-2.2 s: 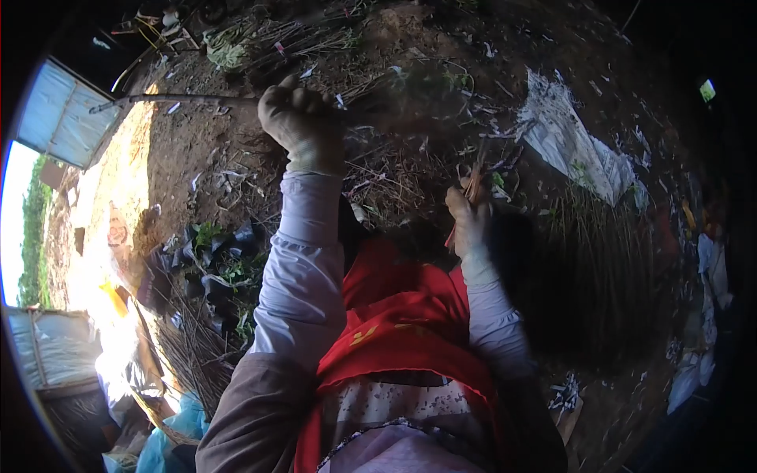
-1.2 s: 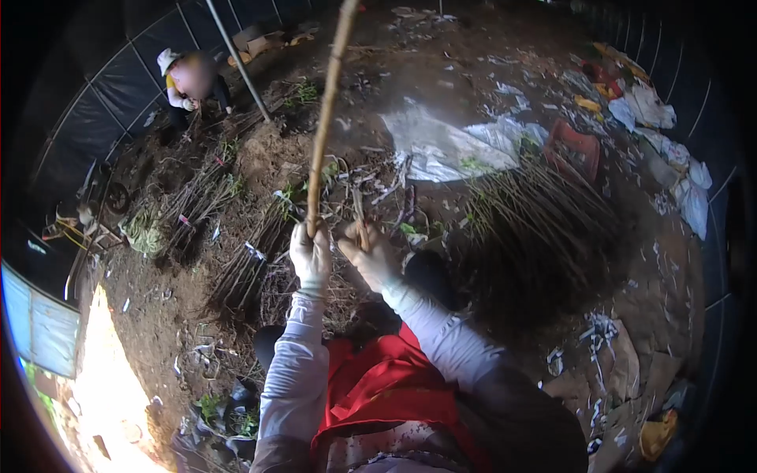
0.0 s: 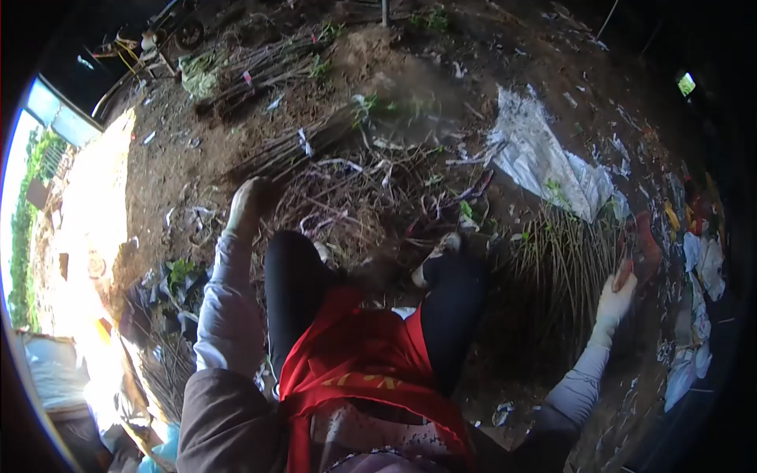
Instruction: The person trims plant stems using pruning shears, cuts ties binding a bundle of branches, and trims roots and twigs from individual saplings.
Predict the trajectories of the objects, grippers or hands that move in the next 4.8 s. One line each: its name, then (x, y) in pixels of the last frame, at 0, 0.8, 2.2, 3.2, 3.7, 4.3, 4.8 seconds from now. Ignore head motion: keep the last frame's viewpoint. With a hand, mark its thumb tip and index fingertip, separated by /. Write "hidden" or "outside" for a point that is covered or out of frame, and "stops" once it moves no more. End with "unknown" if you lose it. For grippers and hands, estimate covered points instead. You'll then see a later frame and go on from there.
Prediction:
orange-handled pruning shears: (623, 270) (419, 166) (389, 170) (360, 195) (315, 209) (319, 195) (432, 109)
bundle of leafy saplings: (303, 144) (291, 142) (286, 146) (295, 208) (316, 171) stops
white plastic tie strip: (304, 142) (295, 134) (286, 140) (296, 203) (297, 205) (256, 165) hidden
white plastic tie strip: (361, 104) (344, 100) (345, 84) (364, 163) (364, 164) (364, 164) (399, 144)
left hand: (267, 187)/(269, 189) (271, 178)/(266, 177) (247, 174)/(240, 168) (304, 212)/(298, 214) (301, 223)/(299, 230) (209, 186)/(222, 181) (287, 164)/(291, 163)
right hand: (612, 276)/(624, 272) (413, 169)/(409, 171) (375, 180)/(375, 179) (350, 209)/(351, 204) (318, 220)/(324, 210) (314, 209)/(317, 205) (422, 115)/(425, 114)

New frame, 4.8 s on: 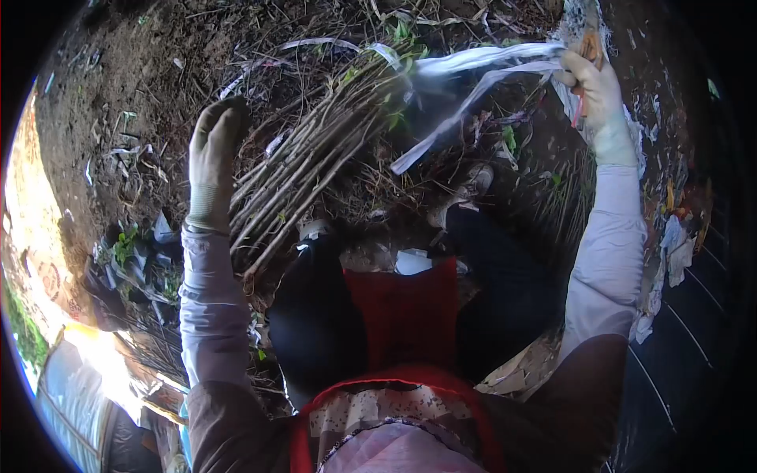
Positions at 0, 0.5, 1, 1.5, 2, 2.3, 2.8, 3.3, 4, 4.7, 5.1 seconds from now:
orange-handled pruning shears: (587, 61) (480, 75) (462, 46) (427, 66) (404, 54) (503, 33) (603, 110) (699, 140) (690, 126) (600, 229) (520, 338)
white plastic tie strip: (473, 59) (398, 75) (403, 60) (386, 48) (388, 50) (410, 54) (475, 73) (544, 74) (583, 112) (551, 130) (551, 130)
left hand: (229, 113)/(237, 100) (338, 165)/(327, 125) (315, 154)/(313, 113) (307, 142)/(300, 104) (302, 143)/(299, 103) (296, 140)/(293, 100) (292, 135)/(289, 98) (293, 132)/(287, 99) (296, 138)/(288, 102) (191, 303)/(181, 273) (488, 413)/(472, 371)
right hand: (560, 54)/(566, 55) (470, 90)/(477, 86) (445, 61)/(451, 62) (420, 77)/(429, 66) (391, 69)/(398, 62) (486, 33)/(485, 37) (596, 96)/(598, 105) (689, 117)/(688, 121) (687, 123)/(681, 112) (572, 241)/(582, 241) (477, 345)/(477, 350)

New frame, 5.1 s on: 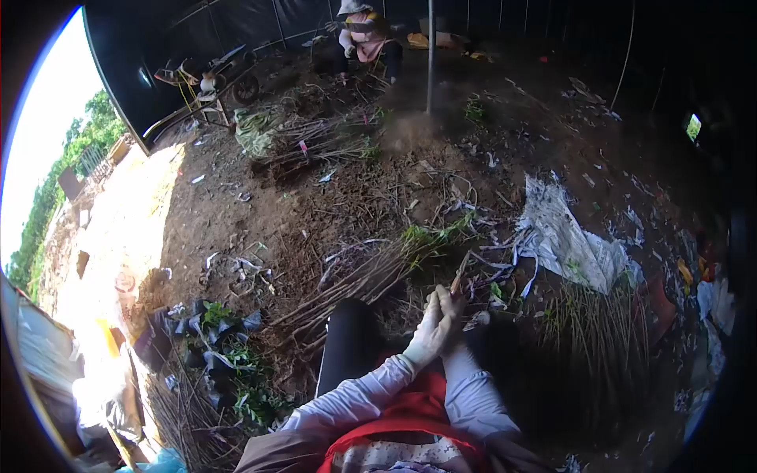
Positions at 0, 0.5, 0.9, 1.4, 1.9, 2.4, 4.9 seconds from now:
orange-handled pruning shears: (458, 281) (511, 293) (495, 306) (473, 323) (471, 324) (468, 324) (462, 325)
left hand: (450, 311)/(434, 290) (435, 369)/(449, 361) unknown
right hand: (437, 290)/(440, 296) (494, 291)/(496, 286) unknown

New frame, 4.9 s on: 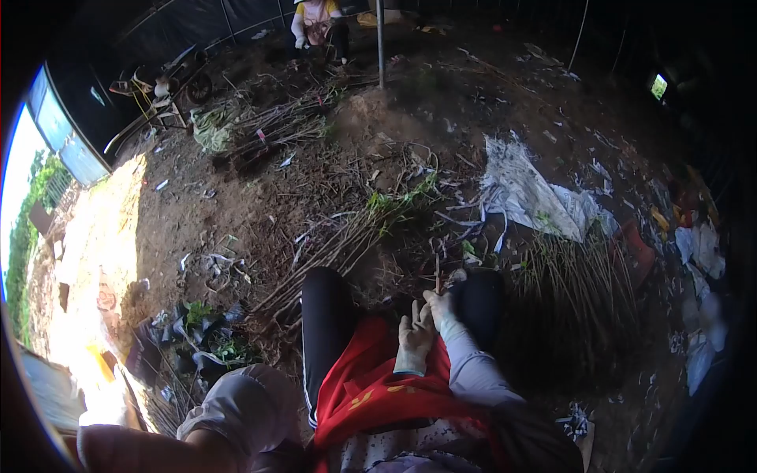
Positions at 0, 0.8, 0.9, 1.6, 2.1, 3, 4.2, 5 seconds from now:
orange-handled pruning shears: (438, 279) (436, 278) (434, 266) (463, 238) (469, 250) (413, 281) (398, 303) (420, 303)
right hand: (425, 293)/(427, 294) (422, 293)/(425, 296) (419, 278)/(423, 284) (446, 242)/(440, 247) (450, 257)/(452, 262) (395, 296)/(401, 295) (395, 307)/(405, 299) (402, 308)/(411, 304)

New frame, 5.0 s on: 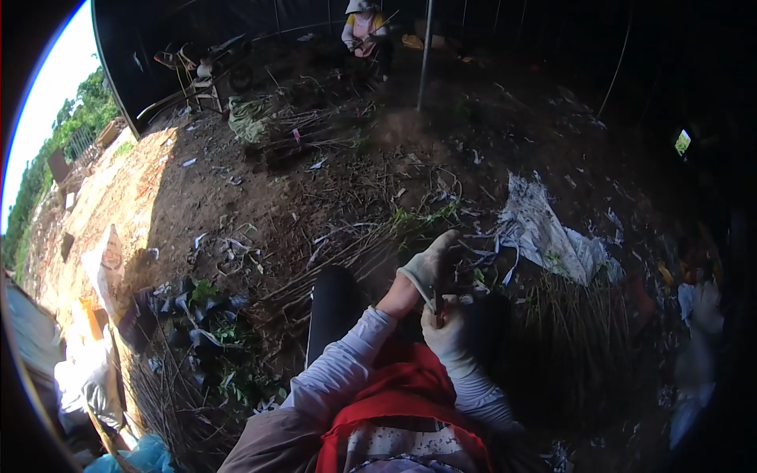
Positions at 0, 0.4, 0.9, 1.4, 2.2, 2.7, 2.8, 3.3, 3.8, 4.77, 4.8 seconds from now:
orange-handled pruning shears: (439, 307) (403, 312) (391, 316) (387, 320) (413, 297) (412, 288) (413, 290) (412, 298) (417, 295) (412, 288) (410, 287)
left hand: (445, 257)/(457, 239) (437, 245)/(447, 230) (405, 232)/(414, 220) (348, 228)/(372, 215) (435, 295)/(435, 284) (428, 302)/(430, 289) (426, 302)/(429, 289) (430, 306)/(435, 290) (416, 310)/(414, 308) (426, 330)/(449, 293) (424, 332)/(451, 297)
right hand: (421, 311)/(430, 307) (397, 314)/(409, 304) (389, 318)/(399, 308) (379, 328)/(386, 325) (407, 307)/(416, 299) (410, 305)/(413, 296) (410, 305)/(413, 298) (406, 314)/(409, 306) (399, 312)/(401, 308) (403, 322)/(404, 319) (403, 324)/(404, 321)

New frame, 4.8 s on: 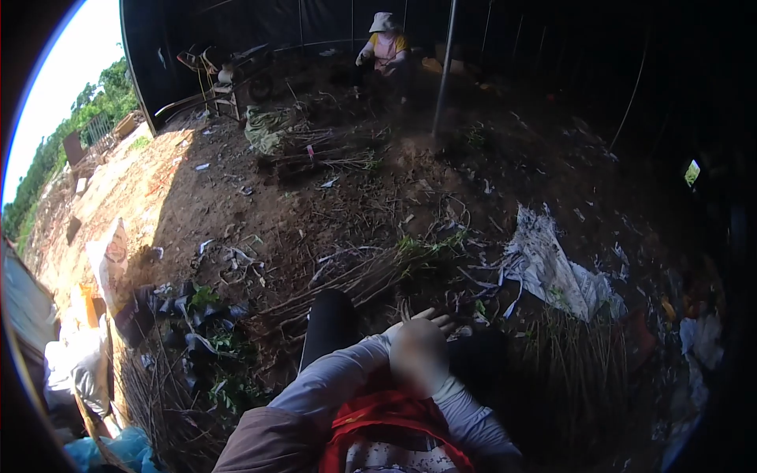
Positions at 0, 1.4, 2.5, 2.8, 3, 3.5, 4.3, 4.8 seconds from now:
orange-handled pruning shears: (407, 319) (408, 340) (407, 340) (406, 342) (396, 345) (451, 328) (444, 280) (427, 273)
left hand: (418, 363)/(448, 331) (417, 338)/(417, 329) (375, 272)/(400, 274) (375, 280)/(400, 282) (381, 286)/(403, 289) (369, 257)/(392, 262) (306, 294)/(307, 293) (312, 299)/(304, 290)
right hand: (397, 355)/(398, 352) (419, 351)/(424, 336) (394, 343)/(400, 339) (395, 345)/(401, 344) (393, 352)/(403, 338) (432, 339)/(433, 336) (430, 288)/(432, 283) (413, 280)/(415, 275)

